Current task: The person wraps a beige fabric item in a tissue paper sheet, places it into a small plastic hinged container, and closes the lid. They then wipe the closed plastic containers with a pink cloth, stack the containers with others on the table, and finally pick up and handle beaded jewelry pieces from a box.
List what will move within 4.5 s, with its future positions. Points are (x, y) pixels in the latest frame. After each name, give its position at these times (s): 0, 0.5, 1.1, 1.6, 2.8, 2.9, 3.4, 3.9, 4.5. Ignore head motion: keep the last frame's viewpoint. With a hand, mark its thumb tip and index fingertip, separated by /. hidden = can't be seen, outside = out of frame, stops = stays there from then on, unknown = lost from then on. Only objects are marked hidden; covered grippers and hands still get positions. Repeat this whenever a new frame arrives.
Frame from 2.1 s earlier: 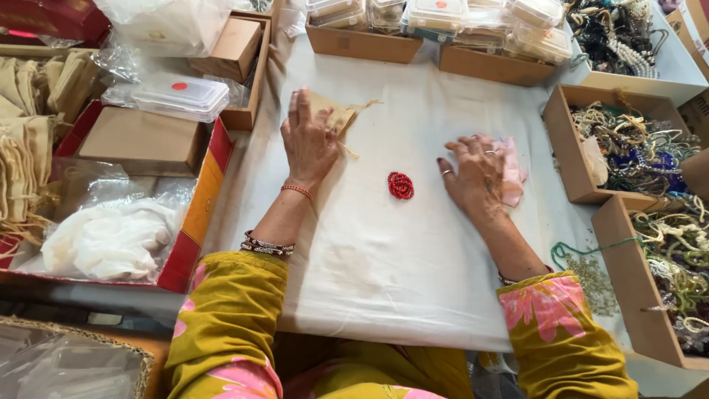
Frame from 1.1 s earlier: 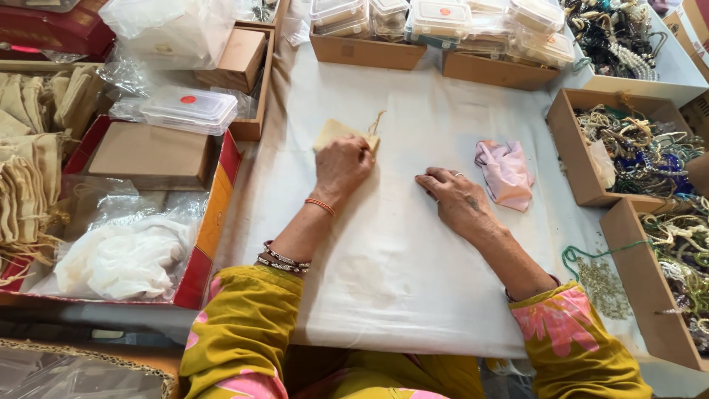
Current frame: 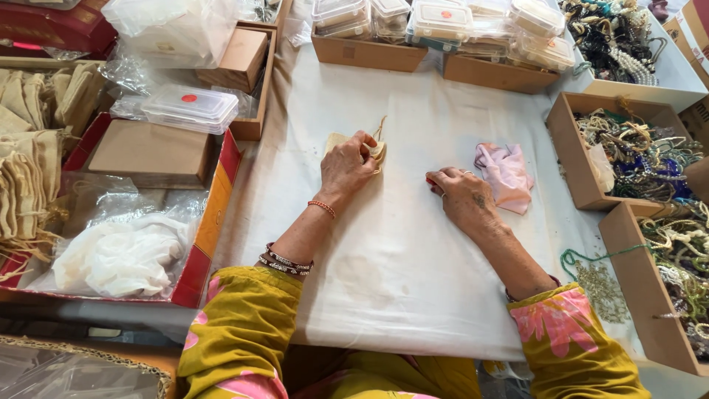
beige drawstring pouch: (354, 151) (358, 154) (379, 162) (403, 187) (399, 172) (399, 174) (403, 170) (407, 167) (398, 162)
red bead necklace: (432, 183) (430, 180) (427, 183) (410, 178) (422, 192) (418, 188) hidden hidden (409, 171)
left hand: (373, 157)/(373, 148) (366, 157)/(372, 149) (385, 173)/(395, 155) (416, 202)/(421, 193) (419, 196)/(428, 183) (417, 192)/(424, 175) (408, 183)/(417, 167) (397, 176)/(410, 156) (396, 168)/(402, 148)
right hand: (434, 184)/(429, 176) (438, 183)/(433, 177) (433, 178)/(429, 170) (422, 184)/(417, 176) (430, 197)/(426, 159) (430, 194)/(428, 160) (429, 190)/(410, 179) (429, 194)/(410, 178) (428, 182)/(423, 163)

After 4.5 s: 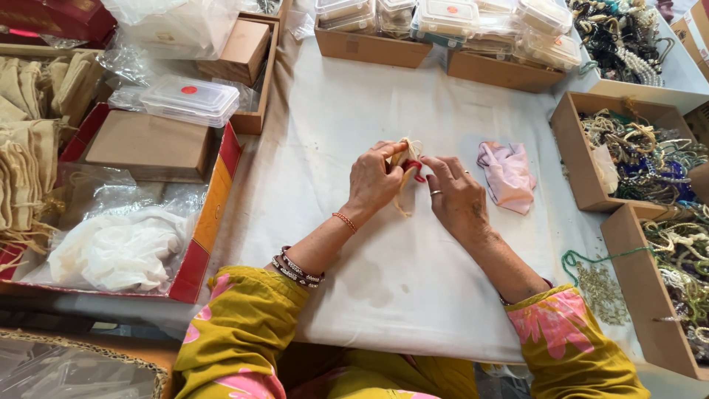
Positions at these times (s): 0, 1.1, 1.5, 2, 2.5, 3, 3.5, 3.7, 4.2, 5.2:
beige drawstring pouch: (401, 158) (409, 162) (410, 157) (408, 157) (404, 159) (408, 158) (403, 160) (406, 161) (409, 160) (443, 159)
left hand: (399, 165)/(405, 145) (418, 184)/(426, 167) (410, 178)/(421, 155) (402, 177)/(417, 154) (401, 167)/(408, 145) (411, 181)/(422, 160) (394, 167)/(408, 147) (396, 171)/(410, 150) (411, 181)/(427, 160) (422, 185)/(440, 144)
right hand: (431, 179)/(426, 160) (426, 177)/(435, 164) (418, 184)/(413, 172) (414, 193)/(408, 171) (427, 175)/(427, 168) (427, 185)/(419, 175) (418, 182)/(423, 166) (422, 181)/(422, 172) (420, 183)/(418, 175) (436, 174)/(434, 161)

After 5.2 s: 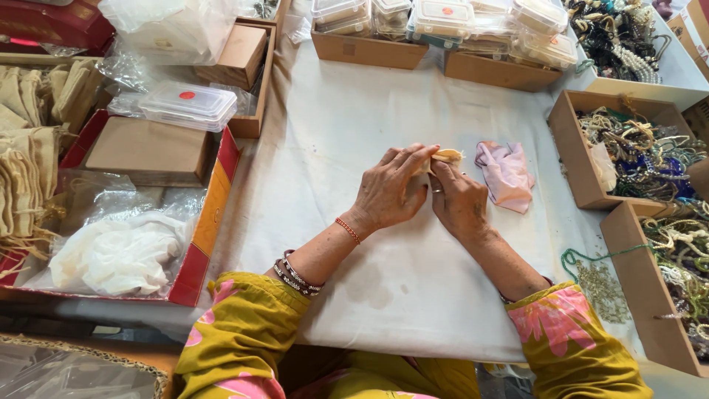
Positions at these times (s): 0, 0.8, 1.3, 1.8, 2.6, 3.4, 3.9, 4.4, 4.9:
beige drawstring pouch: (440, 160) (416, 165) (420, 174) (420, 172) (421, 169) (422, 171) (425, 171) (412, 178) (408, 173)
left hand: (420, 185)/(436, 144) (404, 148)/(412, 146) (425, 181)/(425, 153) (411, 166)/(418, 160) (412, 170)/(416, 161) (405, 154)/(413, 155) (412, 168)/(416, 160) (387, 174)/(405, 166) (385, 161)/(398, 157)
right hand: (433, 174)/(431, 161) (424, 173)/(443, 137) (439, 184)/(432, 167) (432, 171)/(436, 162) (435, 171)/(435, 163) (433, 170)/(429, 163) (436, 170)/(434, 154) (438, 186)/(423, 171) (420, 196)/(413, 167)

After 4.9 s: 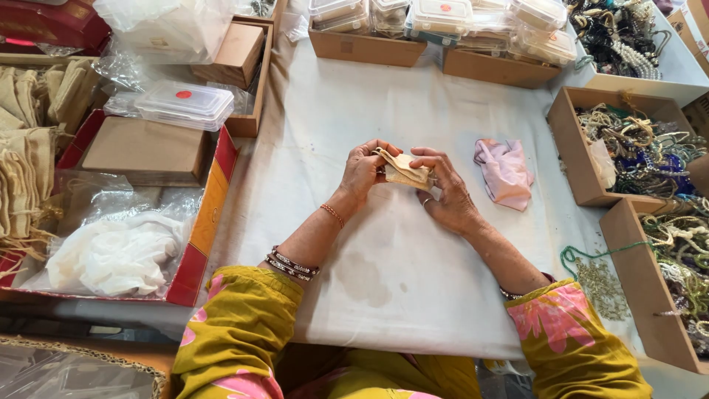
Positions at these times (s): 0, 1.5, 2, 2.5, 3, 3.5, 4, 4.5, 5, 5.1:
beige drawstring pouch: (407, 171) (408, 170) (409, 171) (425, 160) (438, 149) (450, 140) (439, 144) (439, 140) (444, 148) (448, 141)
clear hinged plastic container with red sticker: (184, 103) (184, 103) (186, 88) (384, 129) (396, 152) (413, 169) (411, 169) (412, 168) (395, 168) (396, 166)
left hand: (384, 159)/(397, 154) (269, 99)/(275, 71) (226, 106)/(208, 64) (372, 136)/(365, 109) (409, 182)/(400, 147) (398, 191)/(411, 160) (407, 201)/(414, 165) (407, 172)/(406, 152) (378, 131)/(380, 138) (377, 131)/(378, 140)
right hand: (419, 194)/(412, 164) (422, 168)/(425, 162) (421, 168)/(423, 161) (438, 160)/(445, 153) (454, 164)/(444, 159) (459, 151)/(456, 142) (449, 158)/(444, 149) (448, 159)/(442, 148) (456, 157)/(451, 149) (464, 151)/(460, 142)

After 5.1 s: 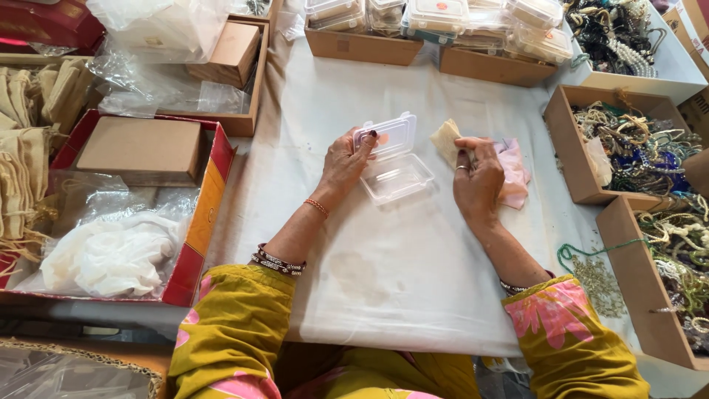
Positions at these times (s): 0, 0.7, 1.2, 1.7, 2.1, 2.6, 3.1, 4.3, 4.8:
beige drawstring pouch: (448, 142) (399, 192) (404, 190) (395, 186) (395, 186) (395, 186) (395, 186) (395, 186) (395, 176)
clear hinged plastic container with red sticker: (394, 167) (405, 179) (407, 178) (408, 178) (396, 172) (394, 172) (395, 174) (406, 179) (398, 164)
left hand: (375, 132)/(377, 140) (396, 151)/(400, 152) (394, 151)/(395, 144) (394, 144)/(398, 150) (374, 129)/(379, 138) (375, 129)/(381, 138) (377, 131)/(381, 139) (406, 173)/(411, 162) (400, 166)/(396, 147)
right hand: (463, 152)/(460, 143) (414, 179)/(409, 170) (431, 166)/(424, 157) (455, 153)/(449, 146) (429, 164)/(433, 171) (416, 172)/(420, 175) (419, 170)/(421, 184) (471, 146)/(447, 153) (455, 153)/(435, 165)

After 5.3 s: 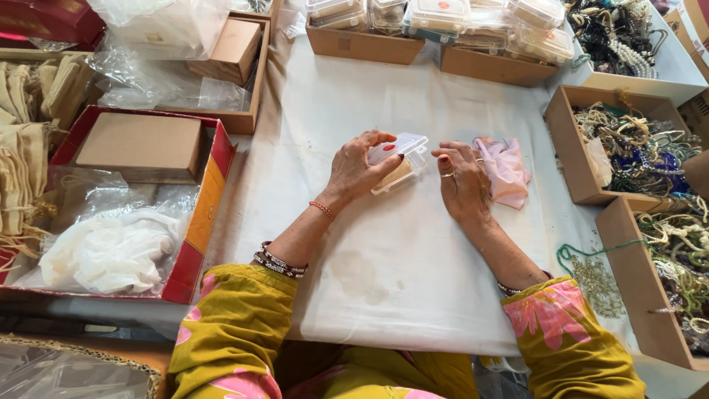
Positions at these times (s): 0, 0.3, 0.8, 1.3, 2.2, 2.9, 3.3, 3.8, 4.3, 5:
beige drawstring pouch: (393, 174) (395, 175) (396, 176) (407, 170) (418, 175) (418, 175) (418, 175) (418, 175) hidden hidden
clear hinged plastic container with red sticker: (399, 163) (399, 163) (400, 163) (406, 167) (420, 173) (416, 175) (425, 173) (422, 173) (430, 172) (420, 174)
pink cloth: (503, 170) (503, 170) (503, 170) (502, 168) (442, 152) (429, 156) (458, 141) (437, 154) (411, 173) (417, 166)
left hand: (397, 156)/(392, 140) (399, 159)/(392, 141) (403, 164)/(397, 150) (403, 202)/(414, 160) (420, 206)/(397, 128) stops
right hand: (441, 153)/(435, 155) (423, 166)/(420, 167) (428, 163)/(427, 158) (468, 164)/(477, 146) (426, 165)/(421, 146) (424, 173)/(420, 151) (467, 156)/(461, 129) (441, 164)/(431, 145) (417, 189)/(402, 167) (414, 182)/(413, 164)

